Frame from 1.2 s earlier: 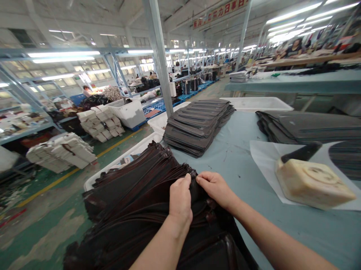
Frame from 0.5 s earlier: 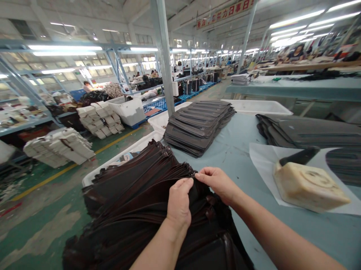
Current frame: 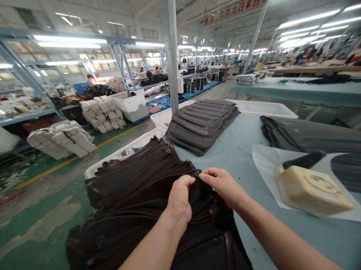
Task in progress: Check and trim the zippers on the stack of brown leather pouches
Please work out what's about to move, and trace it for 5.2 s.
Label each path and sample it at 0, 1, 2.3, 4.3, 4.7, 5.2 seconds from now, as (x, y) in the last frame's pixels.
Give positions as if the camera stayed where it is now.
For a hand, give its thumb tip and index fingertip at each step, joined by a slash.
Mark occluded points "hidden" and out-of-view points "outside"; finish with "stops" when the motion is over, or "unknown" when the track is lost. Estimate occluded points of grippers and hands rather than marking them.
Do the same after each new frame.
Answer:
dark brown leather pouches with zippers: (161, 205) (159, 211) (163, 212) outside outside outside
left hand: (196, 180)/(196, 180) (200, 184)/(202, 185) (204, 189)/(207, 193) unknown
right hand: (200, 174)/(202, 182) (201, 184)/(195, 182) (204, 185)/(202, 188) (110, 269)/(113, 257) outside outside

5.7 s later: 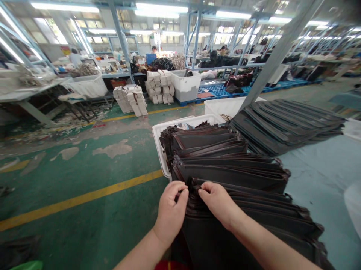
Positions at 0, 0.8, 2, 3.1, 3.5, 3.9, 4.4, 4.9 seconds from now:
dark brown leather pouches with zippers: (245, 210) (245, 208) (243, 203) (232, 195) (231, 191) (233, 190) (237, 196) (273, 218)
left hand: (185, 190)/(187, 188) (186, 193)/(196, 196) (187, 195)/(197, 199) (174, 180)/(175, 175) (175, 181)/(176, 183) (177, 184)/(177, 187) (185, 184)/(183, 183) (212, 181)/(210, 178)
right hand: (198, 190)/(200, 197) (204, 181)/(201, 183) (200, 186)/(201, 193) (201, 174)/(196, 176) (186, 174)/(186, 175) (187, 181)/(183, 185) (189, 177)/(187, 179) (218, 178)/(212, 173)

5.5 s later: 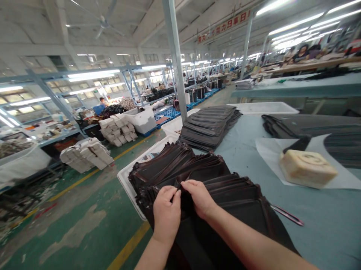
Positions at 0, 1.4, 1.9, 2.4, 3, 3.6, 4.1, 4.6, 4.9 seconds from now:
dark brown leather pouches with zippers: (223, 198) (217, 198) (215, 198) (211, 198) (205, 202) (200, 201) (201, 200) (196, 199) (191, 199)
left hand: (179, 191)/(182, 192) (175, 196)/(176, 196) (171, 200)/(171, 197) (169, 202)/(171, 203) (162, 217)/(165, 212) (161, 218)/(163, 214) (160, 217)/(162, 213) (160, 214)/(161, 213) (156, 215)/(160, 217)
right hand: (181, 183)/(183, 190) (178, 194)/(179, 193) (174, 191)/(174, 196) (170, 196)/(174, 200) (168, 211)/(168, 213) (165, 209)/(163, 215) (164, 208)/(163, 215) (163, 210)/(163, 215) (160, 213)/(159, 219)

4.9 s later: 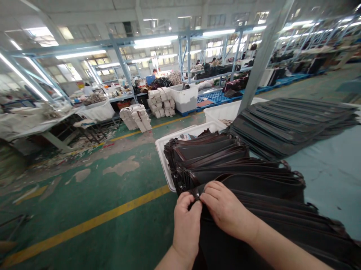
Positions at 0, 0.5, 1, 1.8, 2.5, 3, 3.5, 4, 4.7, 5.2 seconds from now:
dark brown leather pouches with zippers: (257, 211) (255, 210) (257, 209) (253, 208) (262, 208) (251, 204) (250, 199) (249, 197) (249, 198) (253, 198)
right hand: (205, 201)/(201, 205) (203, 189)/(204, 196) (204, 196)/(201, 194) (195, 183)/(201, 188) (214, 185)/(212, 188) (201, 179)/(204, 178) (200, 188)/(201, 190) (196, 187)/(198, 194) (194, 177)/(195, 189) (199, 176)/(205, 189)

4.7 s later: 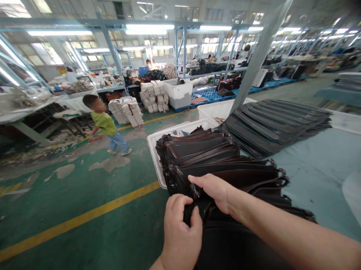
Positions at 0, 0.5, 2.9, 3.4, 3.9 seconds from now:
left hand: (192, 209)/(192, 204) (186, 186)/(188, 190) unknown
right hand: (188, 176)/(188, 188) (193, 175)/(199, 188) (195, 195)/(202, 196) (190, 192)/(202, 197) (192, 192)/(200, 196)

